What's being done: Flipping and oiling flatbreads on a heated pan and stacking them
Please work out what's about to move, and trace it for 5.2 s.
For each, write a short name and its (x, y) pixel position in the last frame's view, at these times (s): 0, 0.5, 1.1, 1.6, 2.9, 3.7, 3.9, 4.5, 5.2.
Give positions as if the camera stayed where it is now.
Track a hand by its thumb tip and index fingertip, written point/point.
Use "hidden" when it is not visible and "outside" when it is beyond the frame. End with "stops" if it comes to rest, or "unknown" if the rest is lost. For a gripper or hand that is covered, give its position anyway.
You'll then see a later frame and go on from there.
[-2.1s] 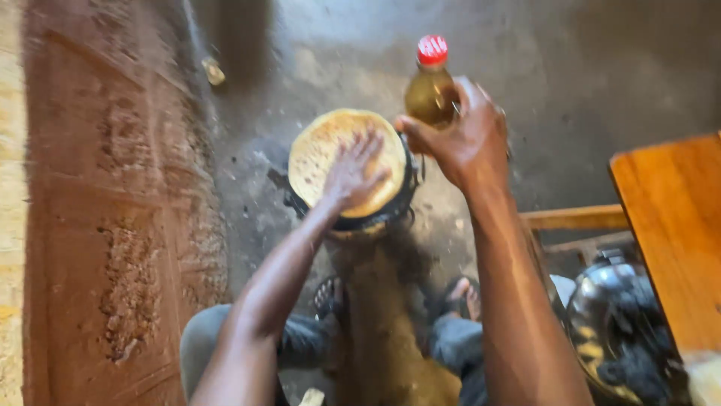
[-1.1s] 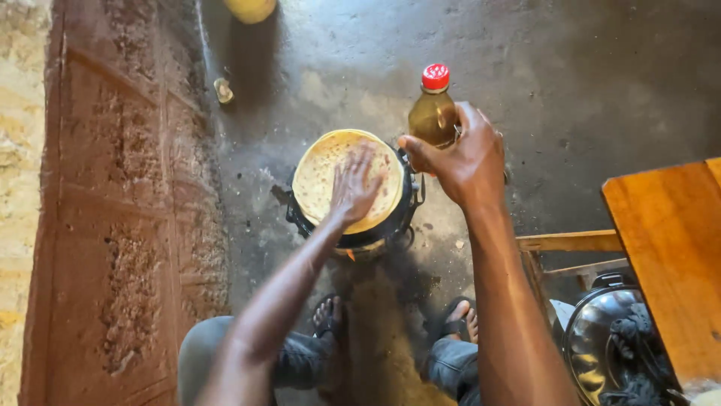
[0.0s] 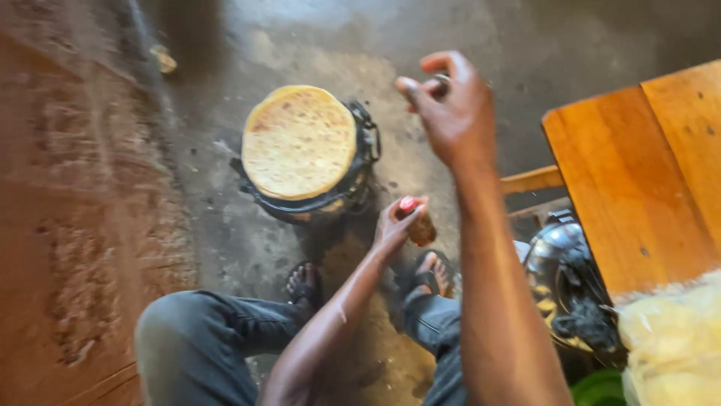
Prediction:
oil bottle with red cap: (418, 223) (407, 248) (401, 245) stops
metal spoon: (439, 81) (464, 54) (411, 84) (375, 105) (326, 105) (376, 63) (379, 63) (376, 71) (366, 98)
stack of flatbreads: (299, 142) (299, 142) (300, 141) (310, 153) (295, 150) (306, 147) (303, 134) (302, 147) (305, 146)
left hand: (424, 208)/(423, 201) (425, 246)/(411, 227) (338, 147)/(336, 115) (354, 153)/(353, 119) (277, 140)/(273, 128) (338, 162)/(344, 129) (342, 133)/(334, 101) (337, 126)/(324, 99) (332, 135)/(326, 105)
right hand: (400, 85)/(420, 73) (419, 57)/(470, 31) (404, 49)/(385, 79) (387, 70)/(376, 96) (370, 99)/(348, 102) (417, 59)/(392, 61) (415, 59)/(392, 62) (419, 55)/(395, 63) (391, 78)/(374, 94)

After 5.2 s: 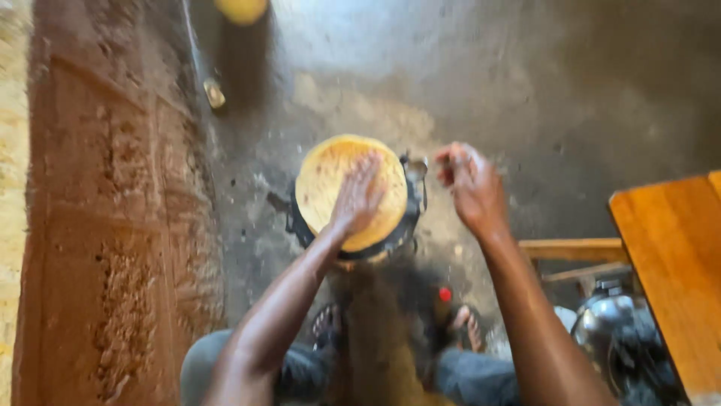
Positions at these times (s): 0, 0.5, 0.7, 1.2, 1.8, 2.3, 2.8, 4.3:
metal spoon: (431, 165) (433, 183) (429, 182) (431, 196) (378, 187) (389, 174) (364, 177) hidden
stack of flatbreads: (350, 192) (352, 185) (352, 193) (353, 197) (334, 193) (340, 193) (332, 193) (330, 192)
single pale flatbread: hidden hidden hidden hidden hidden (369, 209) (369, 209) (374, 187)
left hand: (382, 187)/(380, 159) (393, 184)/(380, 155) (383, 175)/(365, 157) (339, 156)/(345, 153) (329, 172)/(330, 170) (358, 177)/(352, 173) (346, 172)/(340, 175) (346, 176)/(333, 167)
right hand: (460, 150)/(439, 161) (458, 170)/(437, 178) (451, 172)/(436, 178) (465, 176)/(442, 186) (408, 183)/(388, 184) (424, 173)/(401, 174) (397, 174)/(375, 174) (380, 205)/(391, 203)

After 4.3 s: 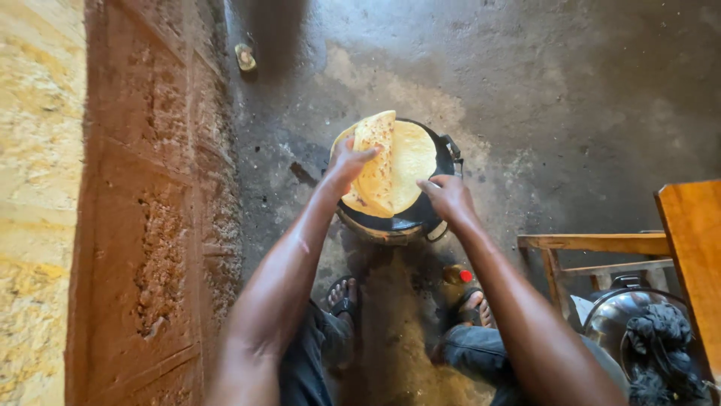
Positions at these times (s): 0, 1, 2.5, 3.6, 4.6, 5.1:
metal spoon: hidden (437, 189) (452, 142) (452, 156) (494, 136) (477, 151)
stack of flatbreads: (366, 165) (362, 100) (383, 165) (386, 165) (389, 168) (382, 162)
single pale flatbread: (410, 164) (391, 175) hidden hidden hidden hidden
left hand: (386, 150)/(370, 141) (330, 127)/(340, 95) (414, 165)/(409, 150) (424, 171)/(428, 144) (427, 179)/(433, 145) (419, 165)/(415, 134)
right hand: (413, 182)/(422, 182) (458, 201)/(450, 198) (471, 157)/(463, 151) (463, 162)/(451, 157) (517, 118)/(500, 127) (497, 133)/(477, 144)

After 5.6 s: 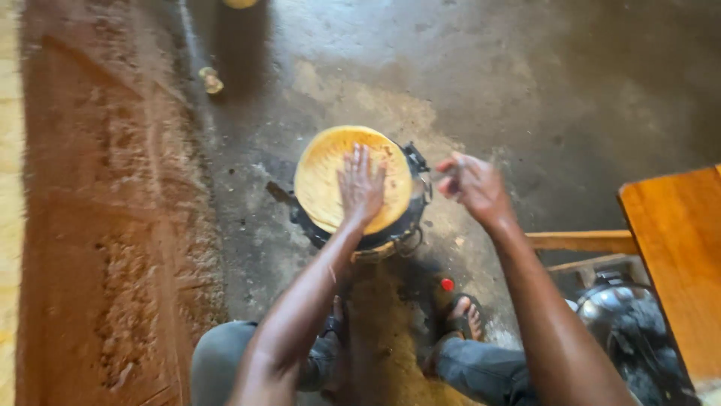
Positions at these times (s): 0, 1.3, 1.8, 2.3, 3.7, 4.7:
oil bottle with red cap: (443, 292) (440, 289) (463, 216) (425, 196) (450, 122) (441, 129)
metal spoon: (434, 176) hidden hidden (540, 166) hidden hidden
left hand: (384, 168)/(366, 147) (368, 172)/(359, 163) (370, 169)/(365, 170) (367, 167)/(362, 171) (378, 163)/(363, 143) (382, 197)/(381, 167)
right hand: (462, 167)/(442, 168) (436, 294)/(436, 268) (453, 223)/(475, 217) (454, 213)/(470, 192) (416, 155)/(448, 126) (411, 151)/(435, 122)

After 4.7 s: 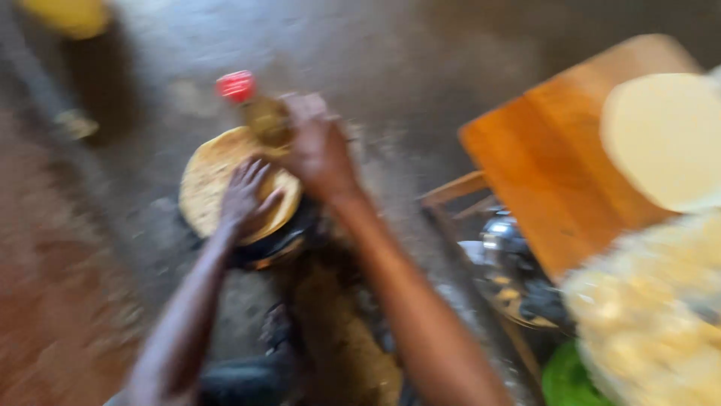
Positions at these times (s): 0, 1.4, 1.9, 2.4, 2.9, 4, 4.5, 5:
oil bottle with red cap: (264, 115) (254, 89) (271, 92) (273, 99) stops
left hand: (284, 194)/(273, 165) (278, 190)/(268, 169) (274, 174)/(258, 145) (277, 187)/(266, 159) (292, 207)/(284, 170) (291, 190)/(281, 155) (281, 176)/(268, 147) (283, 177)/(274, 147)
right hand: (252, 143)/(272, 109) (245, 132)/(273, 89) (258, 134)/(284, 94) (262, 137)/(284, 96) (265, 140)/(287, 104) stops

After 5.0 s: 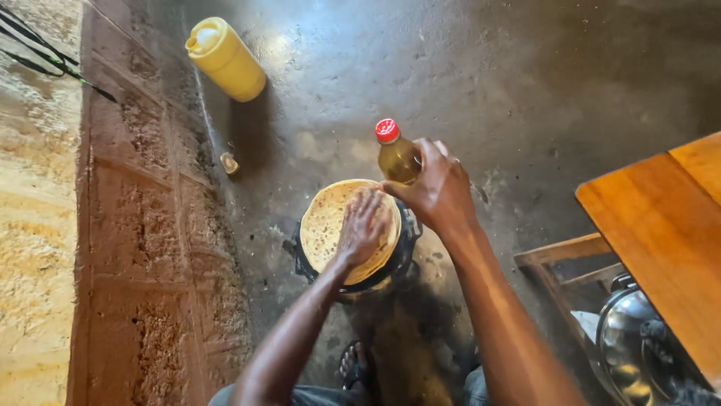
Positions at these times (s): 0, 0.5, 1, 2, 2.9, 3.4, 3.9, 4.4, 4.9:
oil bottle with red cap: (398, 157) (399, 156) (403, 156) (430, 255) (457, 323) stops
metal spoon: hidden hidden hidden (536, 217) (469, 144) (430, 201) (407, 204) (404, 206) (401, 208)
stack of flatbreads: (350, 231) (345, 224) (348, 225) (344, 234) (344, 234) (339, 228) (341, 228) (350, 239) (335, 234)
left hand: (387, 219)/(381, 191) (388, 240)/(383, 205) (375, 231)/(365, 203) (428, 239)/(428, 226) (468, 293)/(467, 271) (381, 226)/(376, 204) (380, 211)/(366, 192) (321, 217)/(326, 212) (346, 220)/(338, 206)
right hand: (383, 189)/(405, 157) (384, 191)/(408, 158) (387, 192)/(411, 162) (437, 223)/(437, 223) (462, 131)/(452, 145) (439, 162)/(430, 185) (415, 190)/(412, 204) (406, 205)/(386, 212) (419, 196)/(404, 204)

